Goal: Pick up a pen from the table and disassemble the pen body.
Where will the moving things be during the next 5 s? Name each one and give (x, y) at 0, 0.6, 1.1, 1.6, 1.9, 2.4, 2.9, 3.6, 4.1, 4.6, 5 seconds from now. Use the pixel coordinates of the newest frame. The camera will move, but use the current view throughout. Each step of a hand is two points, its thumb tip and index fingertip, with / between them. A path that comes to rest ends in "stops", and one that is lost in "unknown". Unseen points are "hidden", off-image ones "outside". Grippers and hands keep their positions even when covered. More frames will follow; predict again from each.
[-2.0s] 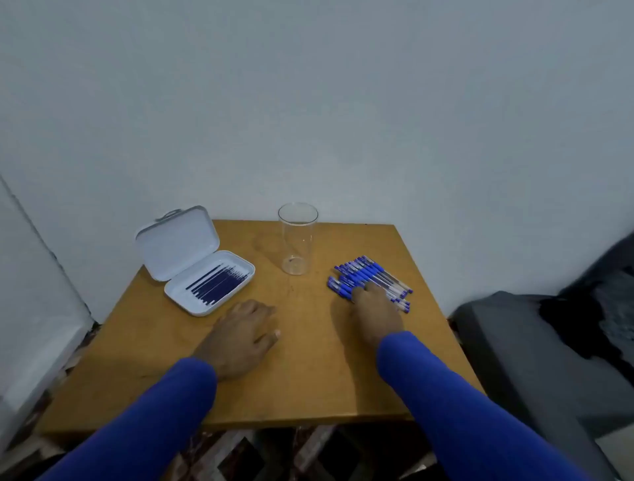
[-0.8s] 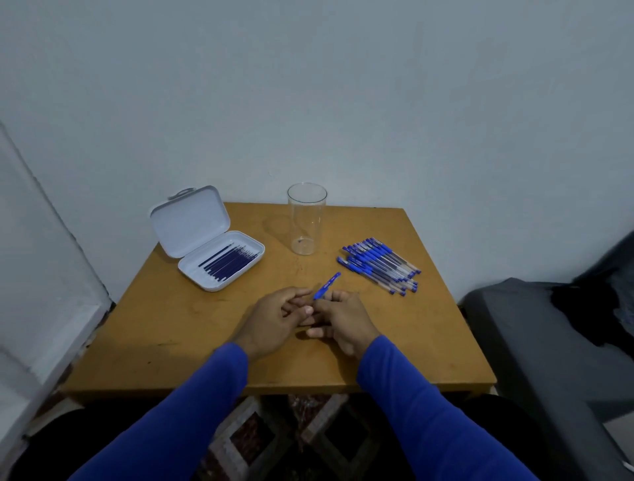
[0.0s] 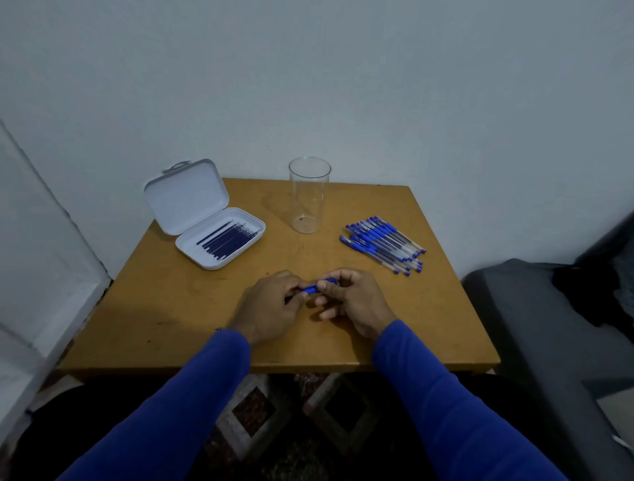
blue ballpoint pen: (308, 291) (308, 293) (308, 293) (307, 292) (297, 286) (297, 289) (299, 291) (298, 290) (297, 289) (296, 288) (289, 281)
left hand: (306, 292)/(311, 286) (306, 294)/(310, 292) (306, 293)/(312, 292) (306, 291)/(313, 285) (297, 286)/(301, 275) (295, 291)/(299, 279) (295, 292)/(299, 283) (294, 291)/(298, 280) (294, 290)/(297, 279) (293, 289)/(295, 278) (285, 283)/(285, 272)
right hand: (319, 284)/(316, 283) (321, 285)/(316, 285) (323, 286)/(317, 286) (327, 279)/(322, 280) (323, 278)/(322, 276) (324, 269)/(321, 284) (312, 286)/(310, 285) (314, 282)/(311, 282) (317, 280)/(310, 282) (316, 279)/(311, 280) (306, 287)/(305, 283)

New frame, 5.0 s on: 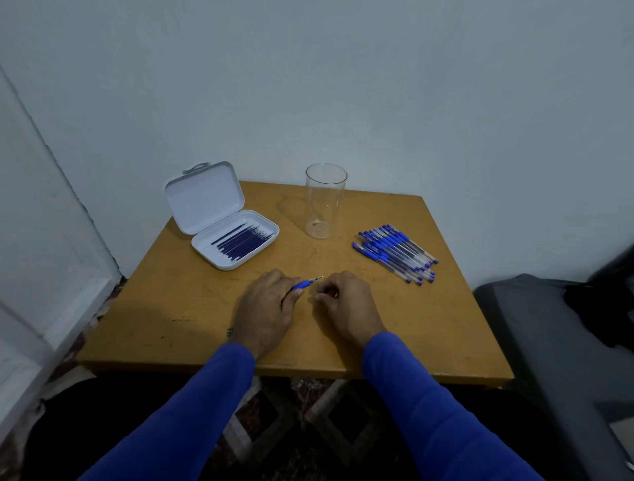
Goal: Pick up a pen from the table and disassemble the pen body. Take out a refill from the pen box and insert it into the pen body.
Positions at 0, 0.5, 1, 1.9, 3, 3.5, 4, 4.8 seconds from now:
blue ballpoint pen: (302, 285) (303, 285) (302, 284) (303, 287) (253, 260) (188, 253) (186, 257) (217, 259)
blue ink refill: hidden (318, 280) (324, 274) (376, 293) (378, 304) stops
left hand: (298, 287)/(299, 275) (299, 287)/(299, 277) (299, 287)/(301, 279) (301, 289)/(302, 278) (252, 263)/(253, 257) (187, 260)/(187, 251) (184, 260)/(184, 252) (216, 264)/(216, 257)
right hand: (319, 291)/(317, 288) (317, 285)/(317, 279) (331, 269)/(327, 270) (376, 295)/(377, 297) (290, 260)/(294, 258) (241, 235)/(230, 233) (235, 236)/(228, 238) (261, 249)/(244, 257)

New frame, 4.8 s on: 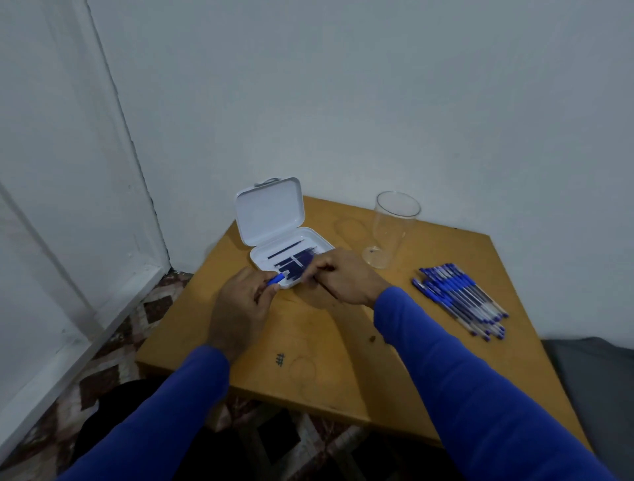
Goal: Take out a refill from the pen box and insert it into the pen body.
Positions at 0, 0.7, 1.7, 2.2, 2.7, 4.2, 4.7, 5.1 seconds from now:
blue ballpoint pen: (276, 279) (353, 317) (353, 321) (353, 321) (353, 319) (359, 327) stops
small metal pen tip: (372, 339) hidden hidden hidden hidden (375, 327) stops
blue ink refill: (323, 286) (414, 306) (414, 302) (390, 313) (369, 315) hidden hidden hidden
left hand: (275, 284)/(275, 275) (352, 321)/(355, 305) (348, 324)/(354, 306) (348, 323)/(354, 307) (348, 322)/(352, 306) (352, 329)/(358, 314) stops
right hand: (321, 274)/(303, 280) (408, 305)/(398, 309) (392, 310)/(388, 306) (374, 309)/(373, 327) (378, 335)/(371, 325) (377, 313)/(378, 325) (378, 322)/(374, 320) (375, 323)/(373, 324)

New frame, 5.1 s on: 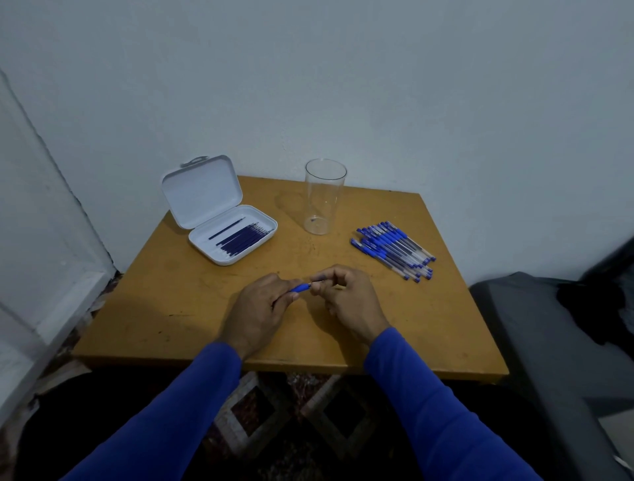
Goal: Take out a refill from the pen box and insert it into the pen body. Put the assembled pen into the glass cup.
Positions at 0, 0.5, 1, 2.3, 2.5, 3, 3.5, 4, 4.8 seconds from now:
blue ballpoint pen: (300, 288) (301, 289) (302, 292) (299, 290) (300, 291) (300, 291) (301, 282) (345, 166) (325, 198)
clear and blue pen cap: hidden hidden hidden (334, 285) (326, 284) (319, 285) (321, 274) (367, 145) (334, 165)
left hand: (295, 291)/(301, 276) (295, 291)/(301, 277) (295, 295)/(302, 280) (294, 292)/(299, 278) (294, 293)/(300, 279) (292, 292)/(299, 281) (296, 287)/(301, 271) (327, 253)/(319, 240) (327, 253)/(318, 238)
right hand: (314, 280)/(312, 281) (314, 281)/(312, 285) (315, 284)/(313, 288) (330, 282)/(326, 278) (324, 284)/(322, 275) (316, 286)/(318, 280) (313, 278)/(315, 266) (361, 154)/(361, 130) (329, 172)/(324, 170)

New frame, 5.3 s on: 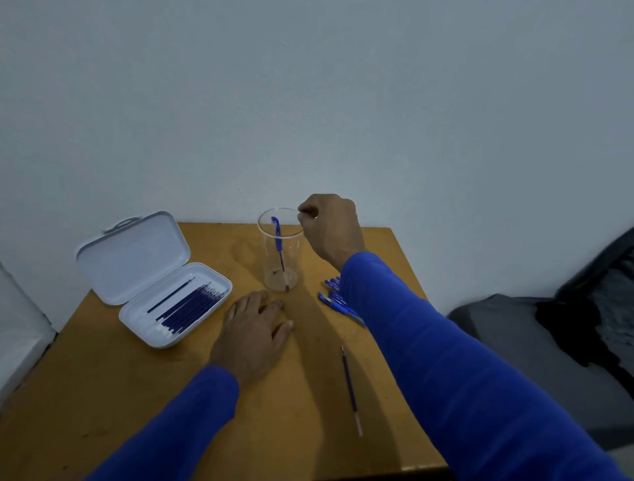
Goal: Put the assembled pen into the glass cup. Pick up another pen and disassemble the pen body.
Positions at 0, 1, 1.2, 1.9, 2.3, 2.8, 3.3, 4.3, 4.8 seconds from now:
blue ballpoint pen: (341, 308) (341, 308) (341, 308) (335, 306) (334, 296) (288, 334) (253, 393) (257, 401) (253, 400)
clear and blue pen cap: (325, 300) (325, 300) (325, 300) (325, 299) (320, 283) (288, 298) (278, 360) (281, 372) (281, 368)
left hand: (289, 319)/(280, 300) (289, 318)/(279, 298) (289, 319)/(279, 298) (289, 318)/(280, 297) (288, 319)/(280, 299) (266, 349)/(274, 333) (251, 391)/(257, 372) (251, 397)/(256, 395) (251, 395)/(257, 389)
right hand: (307, 211)/(302, 211) (343, 309)/(342, 300) (341, 308)/(340, 297) (339, 304)/(340, 299) (329, 299)/(329, 280) (279, 320)/(286, 282) (263, 366)/(270, 360) (271, 377)/(268, 373) (282, 363)/(280, 363)

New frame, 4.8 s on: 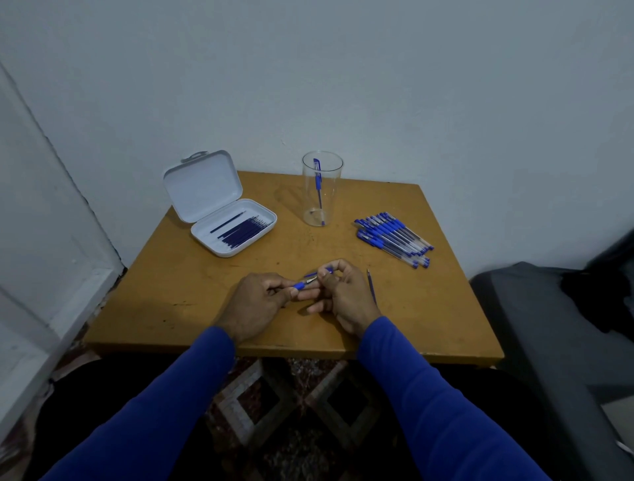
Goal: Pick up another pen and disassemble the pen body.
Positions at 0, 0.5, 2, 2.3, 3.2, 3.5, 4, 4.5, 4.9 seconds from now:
clear and blue pen cap: (319, 273) (327, 270) (302, 277) stops
small metal pen tip: (311, 280) (309, 274) (308, 282) (307, 281) (309, 282) (308, 281) (308, 286) (307, 290) (307, 293)
left hand: (294, 290)/(299, 287) (293, 286)/(294, 274) (292, 292)/(295, 280) (292, 291)/(295, 279) (293, 291)/(295, 279) (292, 290)/(295, 278) (288, 283)/(288, 272) stops
right hand: (320, 268)/(318, 268) (319, 269)/(322, 268) (308, 271)/(312, 286) (307, 272)/(308, 278) (309, 278)/(308, 278) (309, 274)/(308, 280) (308, 287)/(308, 284) (304, 283)/(306, 277) (319, 265)/(317, 269)

